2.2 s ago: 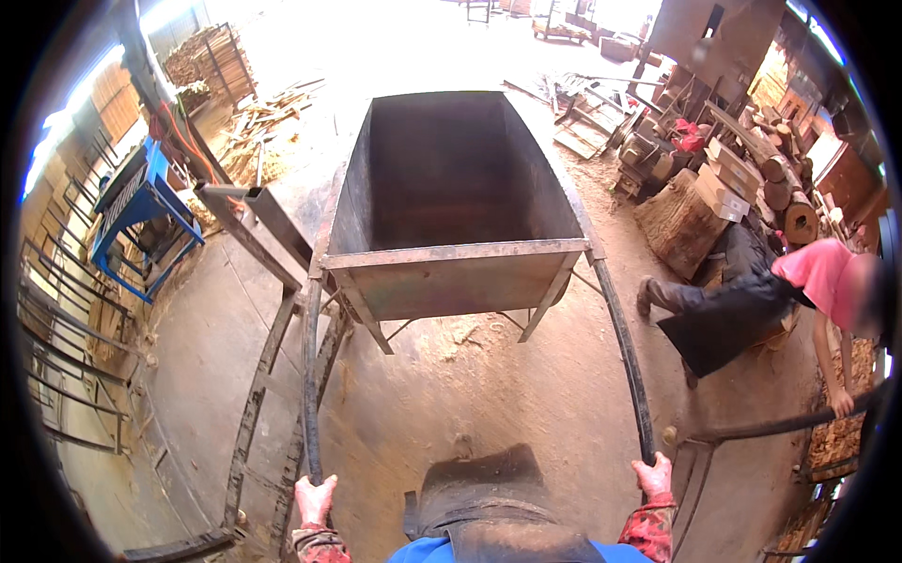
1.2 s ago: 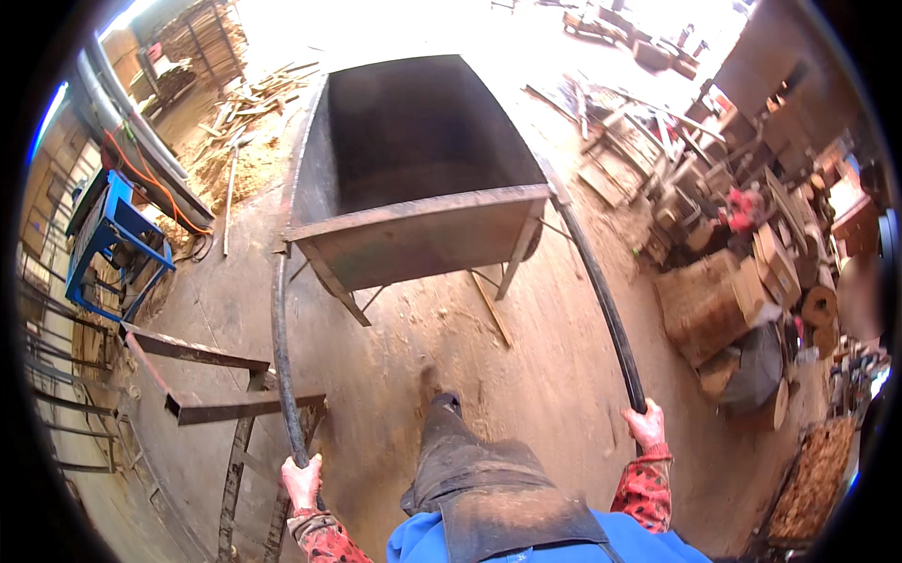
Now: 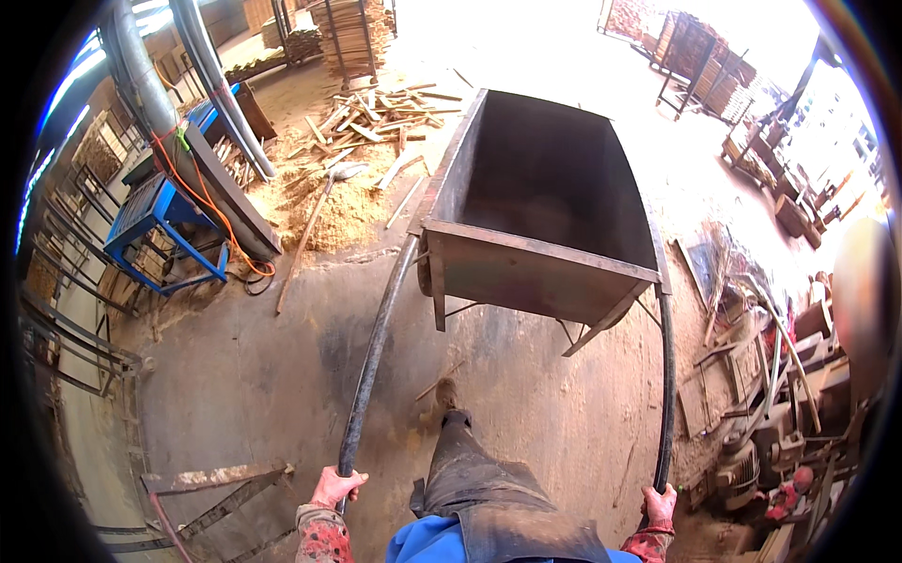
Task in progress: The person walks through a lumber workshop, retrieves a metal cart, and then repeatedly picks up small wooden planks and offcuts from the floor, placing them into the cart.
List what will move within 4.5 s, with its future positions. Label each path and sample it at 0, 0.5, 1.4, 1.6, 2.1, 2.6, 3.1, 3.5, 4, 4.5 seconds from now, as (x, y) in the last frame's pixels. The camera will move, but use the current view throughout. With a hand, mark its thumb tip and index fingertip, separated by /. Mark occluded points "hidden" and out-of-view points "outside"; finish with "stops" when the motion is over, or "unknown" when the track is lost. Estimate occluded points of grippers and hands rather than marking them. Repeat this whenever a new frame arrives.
metal two-wheeled cart: (538, 211) (524, 124) (526, 49) (516, 49) (520, 48) (520, 56) (507, 54) (483, 73) stops
left hand: (366, 476)/(357, 481) (391, 300)/(382, 305) (477, 141)/(472, 146) (495, 131)/(490, 137) (462, 138)/(459, 143) (440, 161)/(439, 167) (415, 147)/(414, 151) (415, 130)/(414, 133) (454, 126)/(458, 130) (419, 134)/(421, 135)
right hand: (646, 488)/(652, 491) (663, 336)/(671, 332) (592, 170)/(602, 169) (513, 122)/(516, 128) (512, 125)/(518, 128) (527, 153)/(535, 156) (523, 144)/(527, 149) (511, 122)/(514, 127) (477, 88)/(479, 92) (466, 98)/(468, 101)

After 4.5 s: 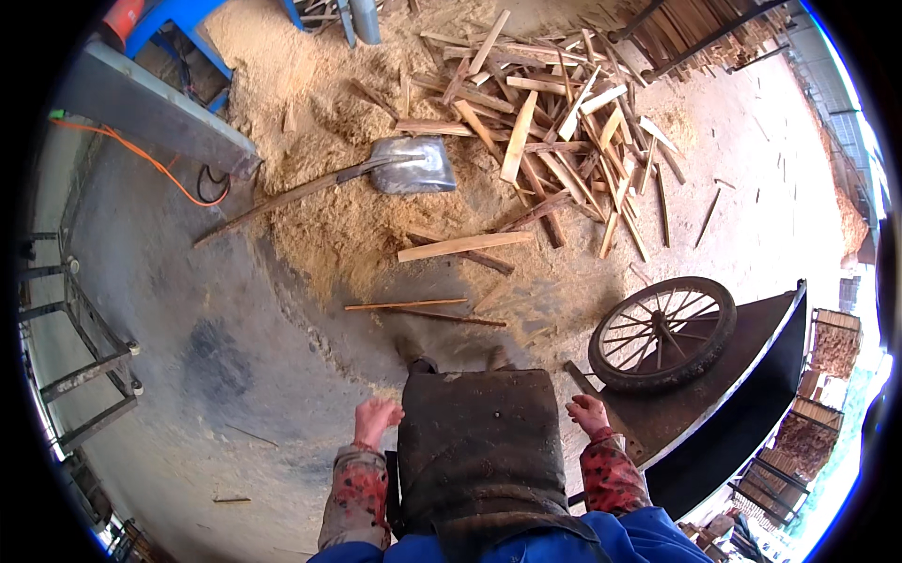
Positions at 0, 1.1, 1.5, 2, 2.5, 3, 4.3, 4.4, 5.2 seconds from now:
pair of thin wooden sticks: (419, 310) (424, 302) (440, 309) (417, 311) (436, 321) (413, 285) (746, 256) (763, 281) hidden
wide pale wooden plank: (465, 245) (455, 238) (451, 249) (464, 257) (471, 253) (478, 244) (742, 235) (761, 267) hidden
bark-edged wooden offcut: (472, 256) (472, 256) (472, 256) (472, 256) (465, 234) (474, 236) (767, 251) (790, 278) hidden
left hand: (392, 402)/(392, 406) (405, 298)/(405, 291) (433, 307)/(435, 301) (390, 321)/(391, 318) (423, 319)/(425, 312) (390, 312)/(390, 308) (753, 294)/(742, 284) (765, 306)/(755, 292) (597, 244)/(578, 242)
right hand: (567, 403)/(571, 396) (491, 245)/(485, 229) (483, 258)/(479, 240) (501, 267)/(502, 259) (520, 273)/(524, 266) (498, 280)/(503, 274) (728, 322)/(724, 307) (743, 330)/(740, 316) (678, 319)/(678, 315)

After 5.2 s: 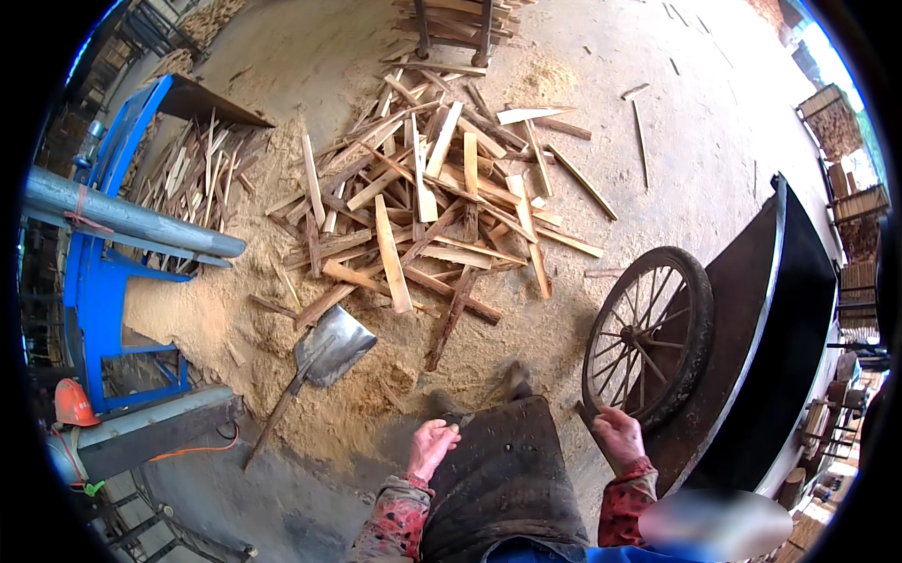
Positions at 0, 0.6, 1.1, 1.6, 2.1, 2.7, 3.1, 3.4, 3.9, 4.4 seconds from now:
long yellowish flat plank: (392, 255) (392, 255) (392, 255) (392, 255) (391, 249) (391, 259) (384, 265) (386, 262) (389, 267) (403, 276)
pale tapered wooden plank: (421, 176) (421, 176) (421, 176) (421, 176) (419, 179) (414, 195) (412, 229) (416, 255) (416, 257) (406, 265)
orange bark-backed offcut: hidden hidden (423, 215) (423, 215) (423, 215) (421, 218) (392, 234) (421, 269) (413, 271) (423, 276)
left hand: (454, 428)/(446, 423) (414, 350)/(408, 353) (391, 308)/(385, 310) (398, 288)/(392, 290) (398, 274)/(389, 279) (401, 283)/(396, 282) (394, 290)/(384, 298) (396, 287)/(388, 289) (397, 291)/(392, 290) (411, 300)/(411, 300)
right hand: (597, 424)/(601, 411) (542, 329)/(549, 326) (491, 272)/(500, 265) (434, 232)/(435, 216) (419, 210)/(437, 194) (418, 210)/(430, 211) (432, 253)/(439, 251) (444, 294)/(447, 284) (437, 252)/(429, 243) (433, 278)/(439, 267)

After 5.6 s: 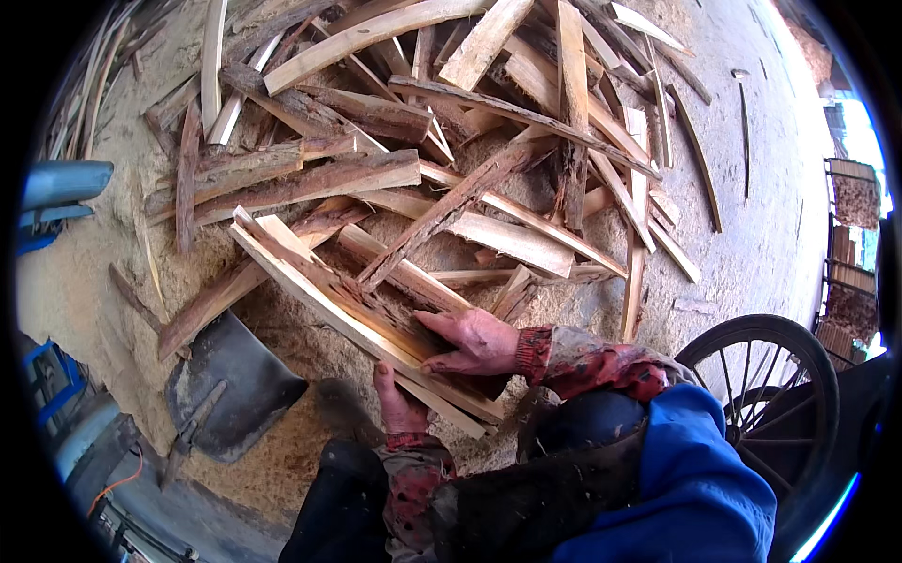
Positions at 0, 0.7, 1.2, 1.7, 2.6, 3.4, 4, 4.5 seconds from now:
long yellowish flat plank: (352, 332) (357, 308) (357, 309) (356, 310) (349, 306) (353, 309) (359, 308) (366, 307)
pale tapered wooden plank: (355, 318) (376, 298) (370, 293) (374, 298) (365, 294) (381, 297) stops
orange bark-backed offcut: (388, 317) (397, 286) (394, 283) (394, 289) stops
short pinkish wooden offcut: (369, 303) (387, 288) (384, 285) (385, 292) (378, 287) hidden hidden hidden
thin dark bark strip: (528, 117) (528, 117) (521, 130) (517, 107) (635, 209) (404, 261) (416, 274) (414, 273)
broad tan wooden slab: (572, 91) (572, 91) (581, 94) (577, 103) (652, 195) (404, 222) (402, 219) (396, 208)
reddish bark-covered slab: (451, 208) (451, 208) (451, 208) (451, 208) (451, 208) (506, 204) (510, 256) (459, 222)
left hand: (379, 365)/(392, 340) (407, 328)/(388, 324) (404, 332)/(387, 326) (403, 333)/(386, 325) (405, 331)/(384, 322) (390, 341)/(386, 327) (384, 337)/(397, 321) (388, 328)/(400, 312)
right hand: (430, 367)/(423, 313) (563, 140)/(597, 97) (594, 184)/(611, 154) (576, 184)/(601, 160) (627, 312)/(654, 279) (485, 222)/(510, 200) (474, 277)/(506, 245) (475, 290)/(498, 250)

